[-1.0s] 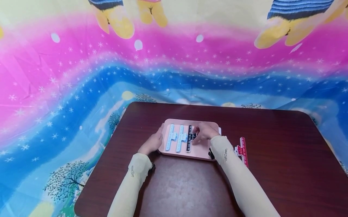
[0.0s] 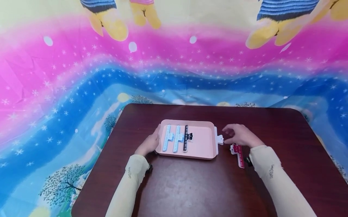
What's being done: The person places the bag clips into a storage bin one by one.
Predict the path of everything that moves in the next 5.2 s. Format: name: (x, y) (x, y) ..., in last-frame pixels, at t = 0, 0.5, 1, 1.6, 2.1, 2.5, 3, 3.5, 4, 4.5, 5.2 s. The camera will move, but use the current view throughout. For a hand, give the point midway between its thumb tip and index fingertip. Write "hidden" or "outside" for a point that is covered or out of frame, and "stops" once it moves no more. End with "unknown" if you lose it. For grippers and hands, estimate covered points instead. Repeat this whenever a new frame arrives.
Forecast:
red bag clip: (239, 154) (239, 154) (238, 154) (233, 145) (234, 138) (233, 134) (234, 132) (233, 132) (231, 131) (230, 130) (228, 129)
right hand: (225, 137) (232, 150) (232, 151) (234, 140) (237, 133) (237, 129) (239, 126) (238, 128) (235, 130) stops

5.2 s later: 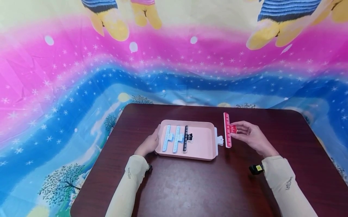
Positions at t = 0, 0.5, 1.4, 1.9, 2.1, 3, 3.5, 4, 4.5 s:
red bag clip: (228, 130) (226, 128) (214, 129) (205, 129) (202, 129) (200, 133) (199, 136) (199, 143) (200, 143)
right hand: (233, 130) (231, 128) (218, 128) (209, 129) (206, 130) (204, 134) stops

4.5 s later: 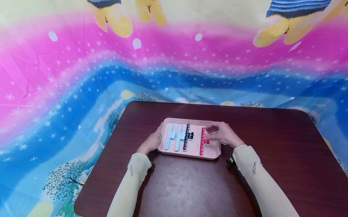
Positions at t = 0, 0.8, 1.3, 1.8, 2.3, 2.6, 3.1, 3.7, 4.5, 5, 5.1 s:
cream and white bag clip: (221, 145) (221, 145) (221, 145) (221, 140) (221, 140) (222, 138) (226, 135) (227, 130) (229, 126) stops
right hand: (207, 134) (220, 129) (224, 134) (223, 139) (224, 140) (226, 137) (230, 133) (232, 127) (234, 127) stops

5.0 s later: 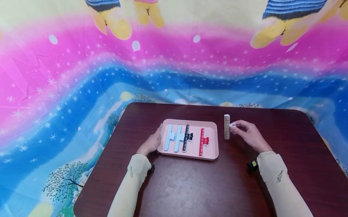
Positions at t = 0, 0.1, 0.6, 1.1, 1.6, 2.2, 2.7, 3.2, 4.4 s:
cream and white bag clip: (227, 127) (227, 128) (228, 127) (227, 127) (226, 127) (220, 130) (214, 131) (209, 130) (196, 140)
right hand: (233, 127) (233, 126) (234, 124) (233, 126) (232, 127) (225, 129) (218, 131) (213, 130) (212, 130)

